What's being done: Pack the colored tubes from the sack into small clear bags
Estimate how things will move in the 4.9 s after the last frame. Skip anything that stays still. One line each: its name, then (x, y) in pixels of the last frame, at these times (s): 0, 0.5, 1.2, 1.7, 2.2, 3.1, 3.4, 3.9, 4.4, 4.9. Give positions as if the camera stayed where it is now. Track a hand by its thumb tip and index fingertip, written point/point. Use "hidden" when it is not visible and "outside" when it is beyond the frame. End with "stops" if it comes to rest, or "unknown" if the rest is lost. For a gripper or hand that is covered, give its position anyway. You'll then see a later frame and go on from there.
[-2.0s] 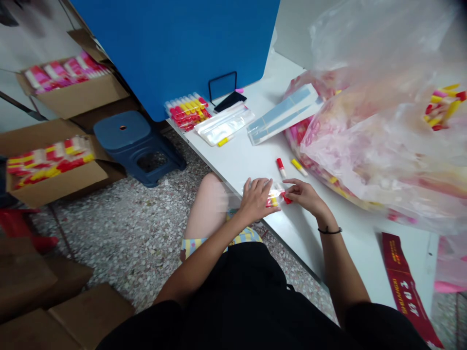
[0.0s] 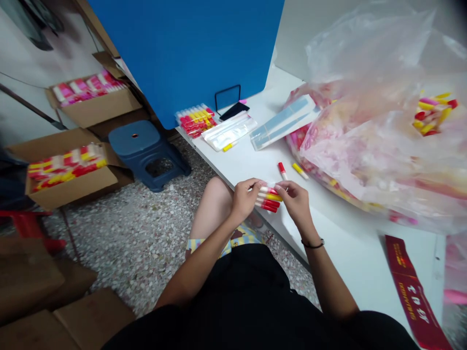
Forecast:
small clear bag of tubes: (267, 198) (269, 199) (276, 199) (277, 200) stops
left hand: (263, 183)/(268, 188) (262, 182)/(268, 185) (277, 183)/(271, 193) (278, 181)/(279, 189) (286, 180)/(285, 190) (279, 212)/(276, 198) (277, 210)/(275, 192) (277, 207)/(277, 191) (277, 205)/(284, 189) (279, 209)/(283, 189)
right hand: (276, 188)/(276, 186) (279, 187)/(278, 201) (285, 189)/(283, 200) (284, 190)/(280, 197) (289, 195)/(286, 205) (299, 210)/(297, 204) (297, 212)/(292, 212) (290, 214)/(288, 204) (287, 216)/(289, 200) (293, 215)/(289, 214)

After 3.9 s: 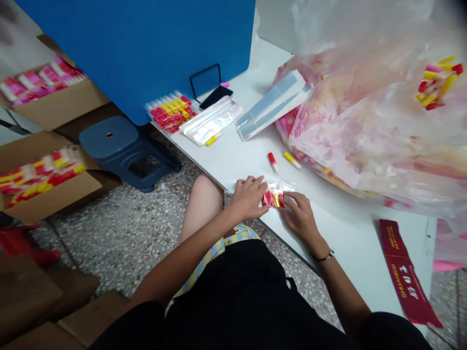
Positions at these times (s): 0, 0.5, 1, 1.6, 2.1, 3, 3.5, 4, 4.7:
left hand: (268, 204)/(267, 186) (268, 201)/(274, 183) (269, 206)/(273, 183) (273, 201)/(274, 183) (285, 200)/(287, 188) (280, 218)/(289, 192) (273, 211)/(287, 194) (253, 199)/(253, 187) (252, 192)/(259, 182)
right hand: (282, 209)/(279, 200) (279, 212)/(279, 195) (285, 211)/(281, 211) (283, 211)/(282, 208) (283, 213)/(281, 208) (285, 213)/(282, 207) (270, 220)/(274, 207) (279, 206)/(277, 199) (287, 210)/(282, 204)

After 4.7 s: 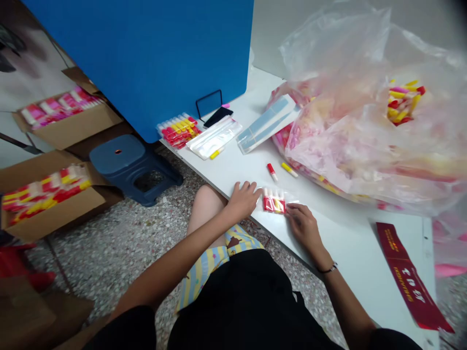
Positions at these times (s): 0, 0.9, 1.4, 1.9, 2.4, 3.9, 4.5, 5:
small clear bag of tubes: (271, 202) (263, 199) (254, 195) stops
red and white tube: (273, 173) (273, 173) (277, 165) (293, 191) (286, 197) (276, 195) (274, 195) (268, 194)
left hand: (255, 199)/(260, 190) (258, 207)/(264, 190) (271, 205)/(268, 177) (271, 205)/(267, 175) (270, 205)/(268, 175) (274, 205)/(267, 178) stops
right hand: (289, 215)/(283, 210) (285, 214)/(279, 207) (272, 162)/(270, 157) (297, 191)/(305, 195) (284, 191)/(287, 183) (276, 183)/(278, 183) (277, 183)/(277, 178) (274, 196)/(273, 186)

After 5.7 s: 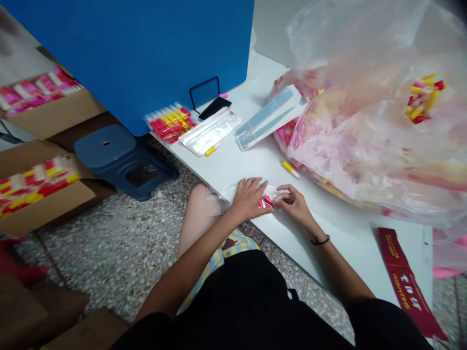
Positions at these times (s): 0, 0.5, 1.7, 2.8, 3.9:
yellow and white tube: (290, 170) (290, 170) (290, 198) (278, 199) (273, 202)
right hand: (275, 199)/(278, 191) (274, 207)/(272, 194) (290, 200)/(289, 188) (279, 199)/(277, 187) (280, 206)/(280, 197)

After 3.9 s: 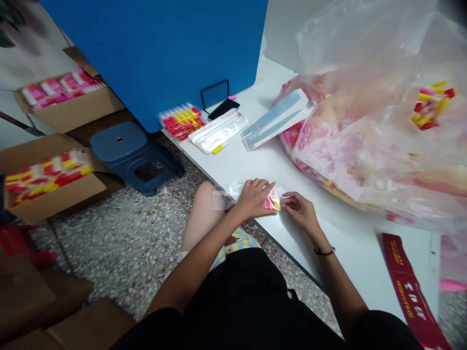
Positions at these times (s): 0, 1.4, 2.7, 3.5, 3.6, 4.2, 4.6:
small clear bag of tubes: (263, 199) (260, 204) (272, 204) (283, 200) (282, 200) (272, 195) (271, 195)
left hand: (276, 213)/(276, 184) (253, 183)/(257, 187) (261, 201)/(260, 192) (259, 212)/(262, 212) (259, 215)/(263, 215) (268, 235)/(270, 236) (267, 238)/(269, 236)
right hand: (283, 205)/(284, 196) (273, 190)/(267, 198) (292, 190)/(285, 196) (266, 212)/(268, 207) (266, 212)/(269, 209) (279, 219)/(274, 214) (274, 223)/(266, 221)

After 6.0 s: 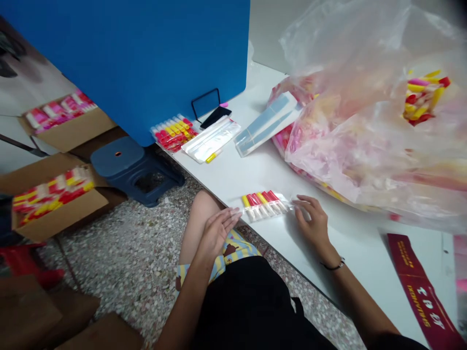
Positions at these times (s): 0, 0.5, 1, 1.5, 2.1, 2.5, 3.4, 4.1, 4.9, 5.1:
small clear bag of tubes: (263, 205) (261, 205) (268, 205) (273, 204) (271, 209) (273, 209) (277, 209) (268, 198) (275, 208) (275, 210)
left hand: (231, 211)/(231, 210) (247, 206)/(241, 209) (253, 207)/(247, 206) (257, 209)/(256, 201) (254, 208)/(248, 213) (254, 214)/(248, 221) (261, 212)/(257, 216) (256, 233)/(245, 212) (263, 238)/(262, 244) (269, 243)/(267, 248)
right hand: (297, 208)/(292, 202) (283, 188)/(286, 193) (289, 185)/(296, 192) (291, 183)/(300, 194) (281, 188)/(288, 197) (292, 183)/(298, 194) (291, 181)/(293, 190) (291, 198)/(289, 194) (273, 275)/(266, 254) (279, 277)/(274, 256)

